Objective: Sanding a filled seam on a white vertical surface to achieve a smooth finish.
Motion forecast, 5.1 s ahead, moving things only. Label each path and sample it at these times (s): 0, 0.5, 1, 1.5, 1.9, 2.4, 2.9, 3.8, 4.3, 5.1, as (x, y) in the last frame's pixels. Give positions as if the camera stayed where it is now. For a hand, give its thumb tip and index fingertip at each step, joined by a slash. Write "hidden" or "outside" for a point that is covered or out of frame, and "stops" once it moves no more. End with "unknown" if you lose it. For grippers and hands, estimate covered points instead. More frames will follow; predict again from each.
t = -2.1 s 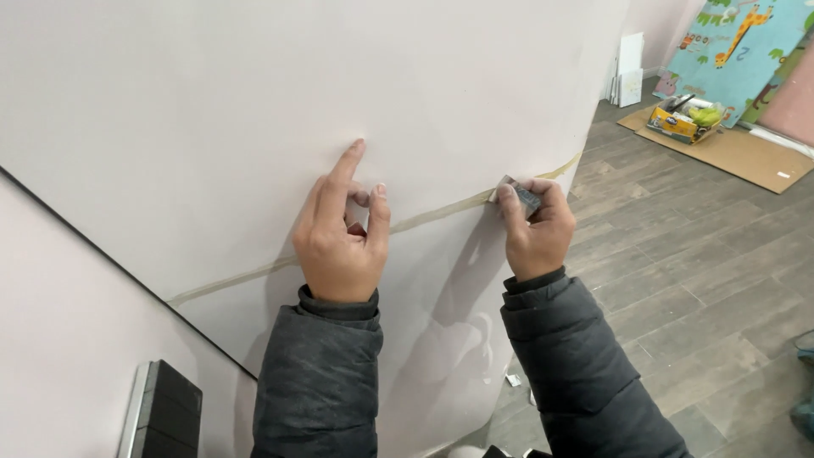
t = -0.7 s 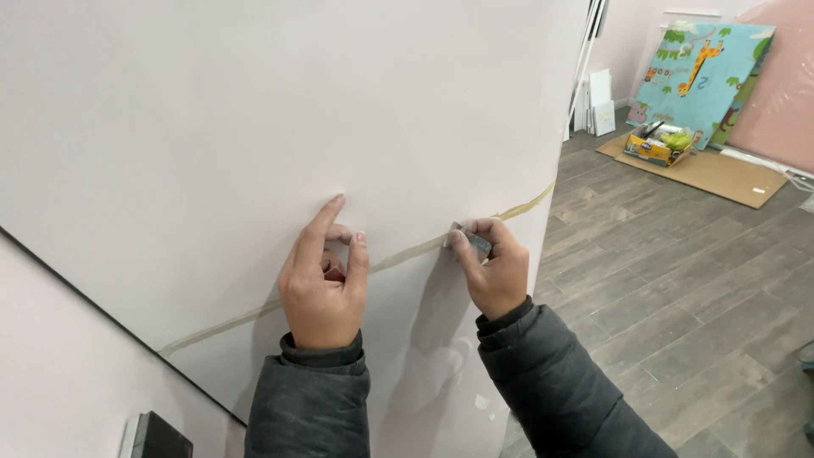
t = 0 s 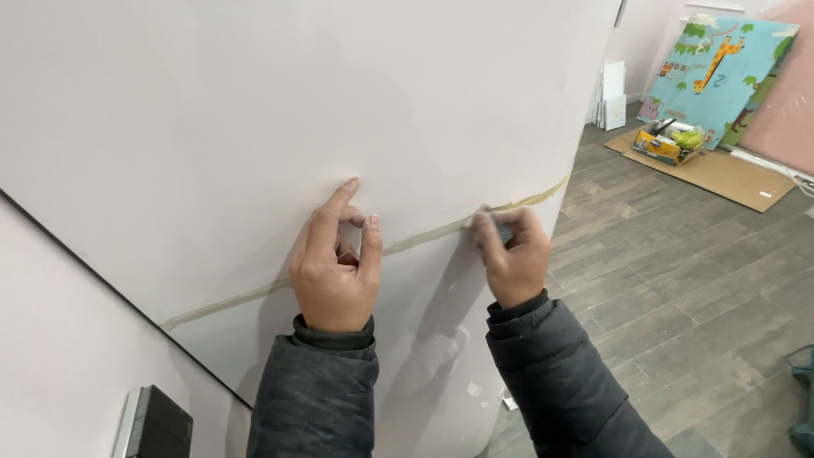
small folded gray sandpaper: (497, 228) (487, 232) (483, 232) (495, 227) (481, 235) (483, 234) (477, 239) (465, 245) (465, 250) (457, 249)
left hand: (367, 217)/(356, 184) (370, 218)/(362, 185) (370, 218)/(364, 190) (369, 219)/(363, 191) (370, 219)/(364, 191) stops
right hand: (485, 212)/(495, 218) (486, 210)/(498, 214) (477, 219)/(488, 226) (483, 216)/(494, 225) (474, 218)/(491, 220) (468, 219)/(483, 224) (462, 227)/(478, 232) (464, 228)/(476, 236) (464, 234)/(477, 241) (457, 239)/(470, 250)

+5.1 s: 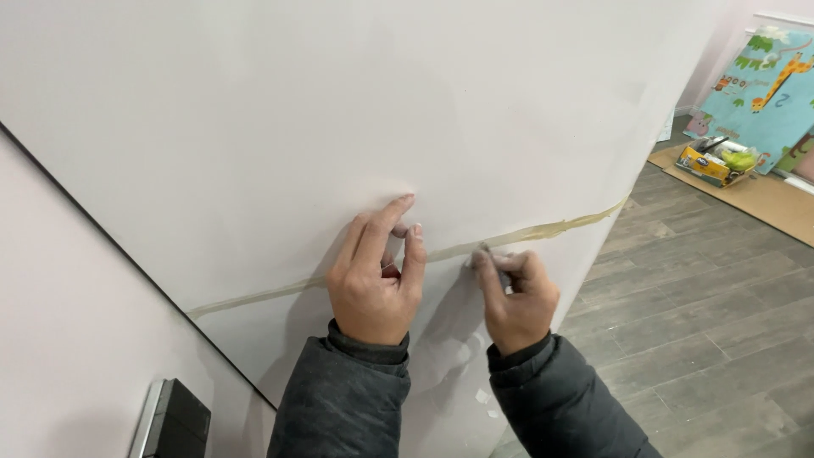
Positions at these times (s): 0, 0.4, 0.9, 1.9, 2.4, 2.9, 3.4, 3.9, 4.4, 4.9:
small folded gray sandpaper: (493, 263) (527, 258) (518, 262) (513, 260) (506, 288) (509, 296) (523, 319) (532, 321) (519, 323) (500, 308)
small red tool: (389, 271) hidden hidden hidden (424, 304) (456, 342) (488, 381) (489, 386) (490, 390) (473, 384)
left hand: (409, 227)/(412, 202) (410, 227)/(412, 201) (410, 227)/(411, 202) (408, 229)/(412, 206) (462, 265)/(458, 241) (506, 300)/(508, 287) (524, 328)/(517, 307) (517, 322)/(512, 315) (509, 317)/(503, 331) (486, 312)/(485, 309)
right hand: (495, 252)/(508, 265) (514, 246)/(524, 258) (513, 248)/(524, 262) (510, 247)/(519, 264) (511, 277)/(518, 279) (515, 306)/(519, 296) (545, 311)/(543, 304) (524, 337)/(535, 310) (514, 325)/(514, 314) (493, 310)/(490, 318)

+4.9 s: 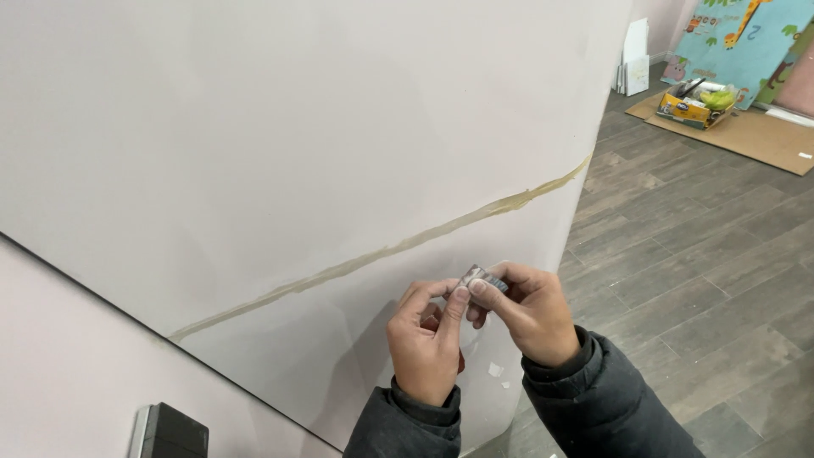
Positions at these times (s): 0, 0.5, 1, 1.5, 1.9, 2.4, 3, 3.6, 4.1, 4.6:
small folded gray sandpaper: (478, 284) (449, 275) (489, 235) (484, 236) (480, 238) (478, 237) (510, 225) (480, 237) (477, 240) (473, 243)
small red tool: (460, 361) (429, 335) (396, 308) (406, 305) (377, 309) hidden hidden hidden hidden hidden
left hand: (464, 290)/(464, 286) (434, 279)/(429, 272) (407, 265)/(378, 227) (424, 279)/(377, 226) (387, 268)/(348, 231) (393, 274)/(365, 227) (397, 282)/(367, 230) stops
right hand: (473, 286)/(471, 294) (453, 272)/(452, 290) (477, 226)/(469, 245) (477, 226)/(470, 243) (470, 231)/(467, 244) (476, 230)/(471, 241) (493, 220)/(486, 230) (484, 222)/(478, 232) (477, 223)/(474, 234) (474, 224)/(473, 231)

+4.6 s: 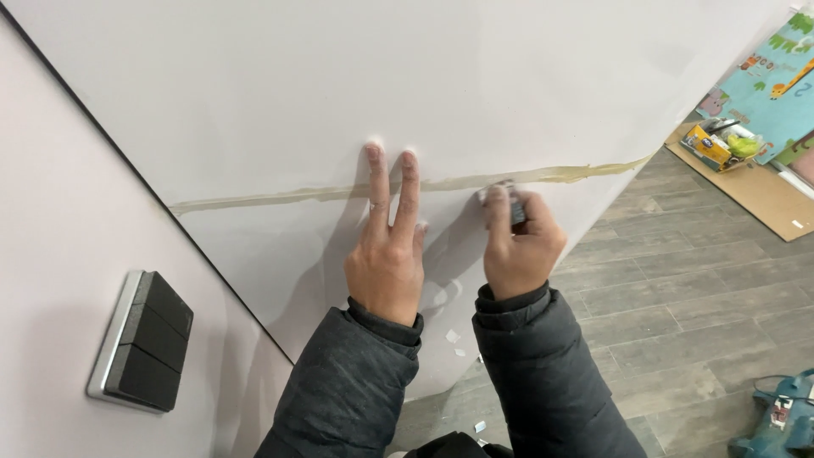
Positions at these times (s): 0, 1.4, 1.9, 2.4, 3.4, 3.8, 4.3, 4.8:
small folded gray sandpaper: (505, 204) (531, 203) (532, 204) (537, 201) (557, 184) (529, 196) (519, 197) (511, 195)
right hand: (513, 185)/(509, 192) (519, 191)/(507, 198) (526, 189)/(513, 196) (527, 185)/(517, 193) (540, 180)/(558, 177) (522, 189)/(529, 188) (522, 188)/(529, 191) (508, 183)/(519, 189)

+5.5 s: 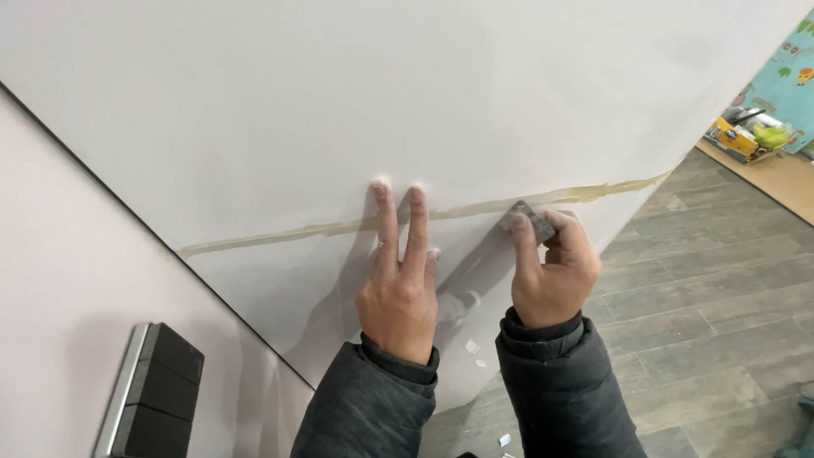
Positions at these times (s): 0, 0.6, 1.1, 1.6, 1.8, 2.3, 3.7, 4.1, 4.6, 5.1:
small folded gray sandpaper: (532, 221) (558, 218) (564, 218) (557, 219) (554, 220) (548, 216) (524, 223) (567, 216) (556, 219) (523, 219)
right hand: (530, 208)/(542, 210) (538, 209)/(551, 213) (539, 210)/(550, 213) (536, 212)/(545, 213) (531, 211)/(539, 215) (527, 207)/(538, 213) (524, 202)/(537, 209) (544, 205)/(554, 210) (534, 210)/(542, 221) (515, 209)/(524, 217)

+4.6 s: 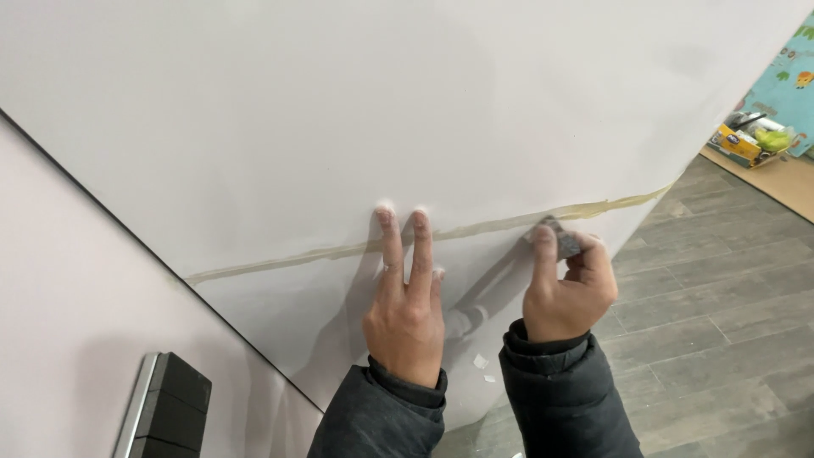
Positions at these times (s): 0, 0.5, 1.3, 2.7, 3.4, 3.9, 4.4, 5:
small folded gray sandpaper: (558, 238) (526, 239) (539, 235) (566, 236) (535, 238) (525, 241) (525, 242) (517, 245)
right hand: (535, 230)/(544, 240) (517, 229)/(526, 236) (523, 226)/(527, 236) (542, 223)/(548, 231) (523, 227)/(533, 236) (517, 231)/(526, 236) (515, 233)/(525, 241) (519, 235)/(522, 248)

